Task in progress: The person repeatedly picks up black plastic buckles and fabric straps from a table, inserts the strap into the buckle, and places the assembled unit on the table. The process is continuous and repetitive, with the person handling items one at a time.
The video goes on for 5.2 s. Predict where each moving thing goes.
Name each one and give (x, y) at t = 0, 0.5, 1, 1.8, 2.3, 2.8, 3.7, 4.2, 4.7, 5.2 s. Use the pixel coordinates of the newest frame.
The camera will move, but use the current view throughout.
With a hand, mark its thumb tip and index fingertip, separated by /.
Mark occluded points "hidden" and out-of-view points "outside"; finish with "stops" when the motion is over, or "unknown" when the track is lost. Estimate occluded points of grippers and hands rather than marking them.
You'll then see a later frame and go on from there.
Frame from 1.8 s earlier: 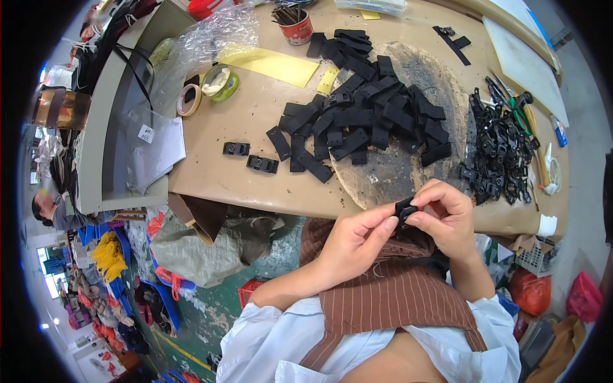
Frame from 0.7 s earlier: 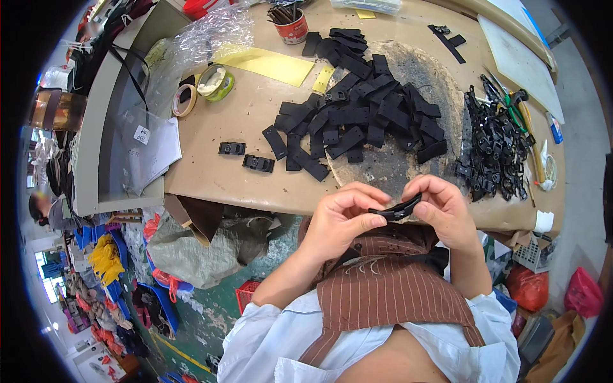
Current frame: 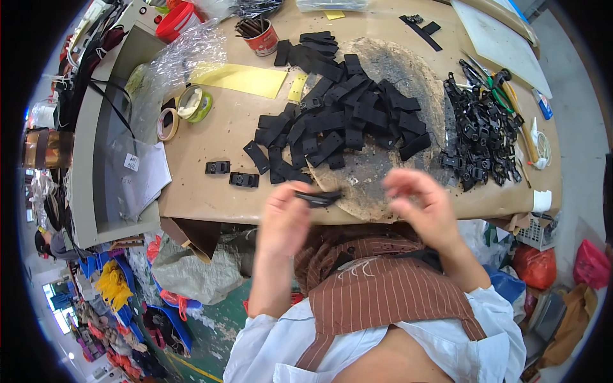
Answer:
black strap with buckle: (319, 198) (219, 160) stops
black plastic buckle: hidden (421, 179) (384, 231) (379, 238) (372, 244) (375, 239) (378, 225) (384, 210) (386, 217) (386, 212)
black fabric strap: (292, 174) (292, 174) (292, 174) (292, 174) (292, 174) (295, 179) (359, 192) (375, 201) (378, 212) (379, 208)
left hand: (295, 200)/(295, 191) (350, 203)/(337, 173) (374, 224)/(383, 216) (371, 241)/(374, 233) (365, 246)/(367, 239) (304, 197)/(307, 183) (350, 202)/(362, 187) (371, 216)/(378, 202) (382, 231)/(387, 205) (377, 222)/(379, 201)
right hand: (402, 199)/(400, 176) (439, 177)/(436, 164) (391, 245)/(385, 224) (389, 249)/(373, 227) (380, 259)/(367, 236) (392, 243)/(393, 226) (395, 233)/(400, 223) (390, 214)/(389, 201) (390, 218)/(390, 203) (389, 217)/(377, 197)

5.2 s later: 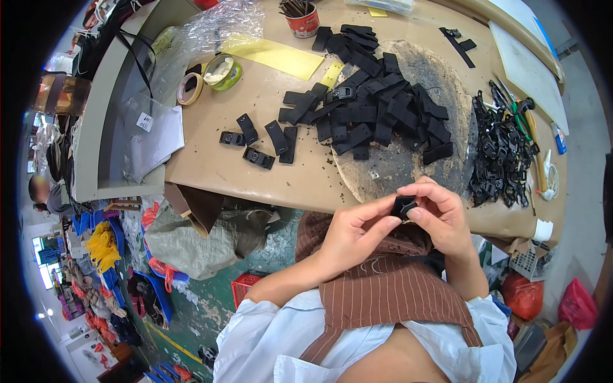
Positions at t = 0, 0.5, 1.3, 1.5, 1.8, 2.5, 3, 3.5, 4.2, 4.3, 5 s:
black plastic buckle: (406, 210) (405, 213) (402, 203) (403, 210) (390, 210) hidden hidden hidden hidden hidden hidden
black fabric strap: (402, 204) (403, 207) (401, 196) (402, 205) (390, 205) (290, 167) (238, 148) stops
black plastic buckle: hidden hidden hidden hidden hidden hidden (465, 163) (394, 200) (390, 210) (392, 221) (396, 232)
left hand: (394, 219)/(400, 199) (391, 223)/(395, 204) (384, 206)/(384, 192) (384, 211)/(388, 203) (374, 211)/(376, 197) (270, 157)/(262, 140) (356, 188)/(361, 167) (396, 197)/(394, 195) (389, 210)/(390, 200) (388, 221)/(391, 213) (355, 173)/(355, 163)
right hand: (409, 215)/(401, 193) (408, 215)/(399, 197) (417, 203)/(418, 193) (418, 208)/(418, 198) (408, 208)/(406, 196) (476, 168)/(479, 157) (467, 176)/(472, 167) (412, 217)/(415, 190) (401, 225)/(401, 193) (404, 230)/(398, 202) (413, 238)/(419, 226)

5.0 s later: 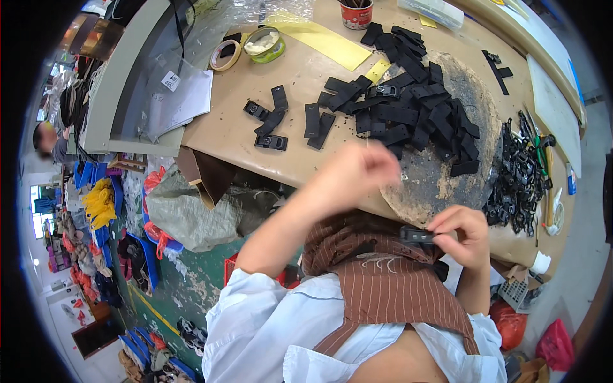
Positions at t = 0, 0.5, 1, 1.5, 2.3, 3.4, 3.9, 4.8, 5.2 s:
black plastic buckle: (419, 236) (439, 235) (430, 218) (432, 216) (435, 221) (428, 210) (414, 209) (308, 112) (308, 112)
black fabric strap: hidden (389, 147) (420, 187) (427, 193) (433, 214) (425, 206) (412, 205) (303, 112) (303, 112)
black plastic buckle: hidden hidden hidden hidden hidden hidden hidden (432, 216) (420, 180)
left hand: (388, 170)/(389, 161) (387, 138)/(392, 130) (417, 189)/(428, 180) (420, 200)/(431, 194) (424, 235)/(431, 221) (410, 212)/(413, 203) (403, 202)/(406, 196) (419, 209)/(426, 202) (413, 197)/(413, 195)
right hand: (434, 244)/(441, 233) (447, 245)/(464, 227) (439, 235)/(449, 226) (442, 226)/(447, 216) (439, 221)/(445, 210) (444, 205)/(442, 195) (436, 208)/(436, 202) (448, 233)/(448, 223) (425, 208)/(424, 202)

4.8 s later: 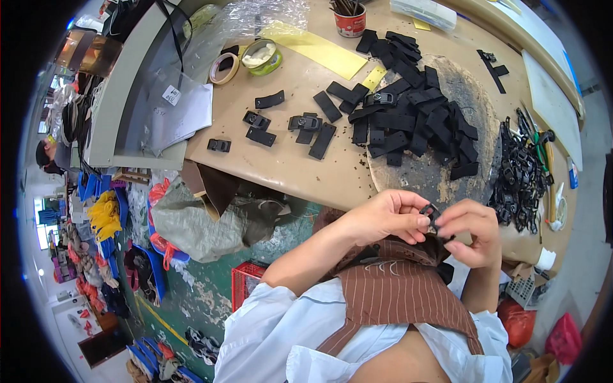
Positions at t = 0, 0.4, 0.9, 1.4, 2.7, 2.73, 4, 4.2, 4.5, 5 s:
black plastic buckle: (434, 220) (421, 185) (417, 217) (418, 239) (410, 243) (410, 243) (434, 237) (432, 226) (433, 225) (436, 223)
black fabric strap: hidden hidden hidden hidden hidden hidden (424, 195) (428, 197) (436, 205) (434, 215)
left hand: (421, 214)/(428, 206) (415, 201)/(415, 200) (414, 221)/(418, 215) (412, 241)/(414, 235) (406, 236)/(410, 217) (406, 237)/(411, 217) (417, 200)/(425, 186) (419, 203)/(428, 188) (424, 216)/(434, 194) (420, 228)/(433, 213)
right hand: (450, 236)/(449, 226) (427, 212)/(426, 206) (433, 228)/(431, 209) (427, 249)/(425, 228) (418, 251)/(418, 238) (419, 250)/(419, 238) (443, 249)/(456, 239) (443, 240)/(454, 229) (444, 227)/(453, 217) (439, 230)/(447, 218)

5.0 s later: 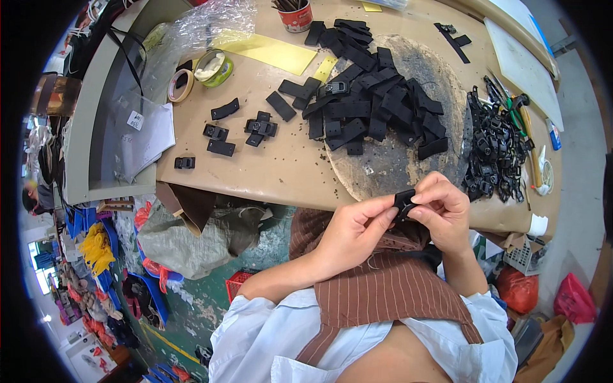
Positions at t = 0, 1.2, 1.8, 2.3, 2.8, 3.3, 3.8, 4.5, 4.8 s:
black plastic buckle: (406, 209) (396, 202) (398, 206) (381, 198) hidden hidden hidden hidden hidden
black fabric strap: (403, 200) (394, 197) (397, 201) (379, 193) (305, 160) (234, 132) stops
black plastic buckle: hidden hidden hidden hidden hidden (491, 148) (404, 167) (392, 210) (383, 189)
left hand: (390, 216)/(402, 198) (385, 211)/(386, 191) (382, 211)/(382, 201) (358, 192)/(355, 181) (237, 127)/(212, 117) (395, 198)/(395, 180) (386, 173)/(394, 165) (386, 208)/(387, 202) (385, 192)/(380, 175)
right hand: (409, 216)/(415, 202) (410, 202)/(408, 184) (415, 202)/(414, 190) (398, 206)/(397, 190) (492, 150)/(499, 140) (489, 154)/(494, 146) (395, 195)/(398, 183) (402, 219)/(399, 200) (390, 214)/(402, 205)

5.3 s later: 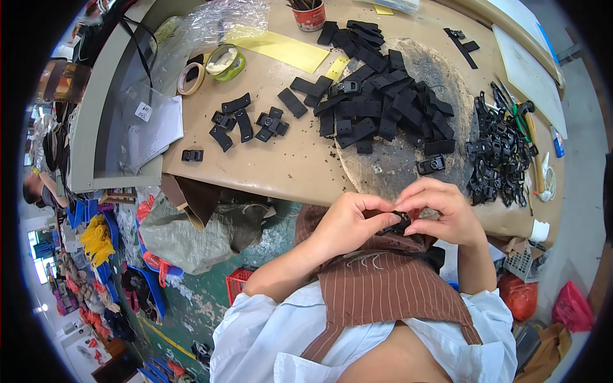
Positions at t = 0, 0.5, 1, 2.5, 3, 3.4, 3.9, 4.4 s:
black plastic buckle: (397, 222) (413, 212) (418, 201) (414, 208) (414, 208) (412, 199) (415, 194) (405, 188)
black fabric strap: hidden hidden (344, 123) (411, 197) (412, 204) (409, 195) (412, 190) (405, 184)
left hand: (394, 219)/(399, 213) (370, 157)/(366, 145) (354, 129)/(346, 138) (401, 207)/(412, 193) (404, 220)/(409, 202) (397, 209)/(397, 193) (397, 192)/(400, 189) (385, 180)/(389, 183)
right hand: (406, 230)/(402, 210) (426, 220)/(430, 204) (429, 206)/(437, 189) (418, 212)/(424, 199) (416, 211)/(413, 193) (425, 199)/(425, 185) (429, 192)/(426, 185) (423, 186)/(418, 181)

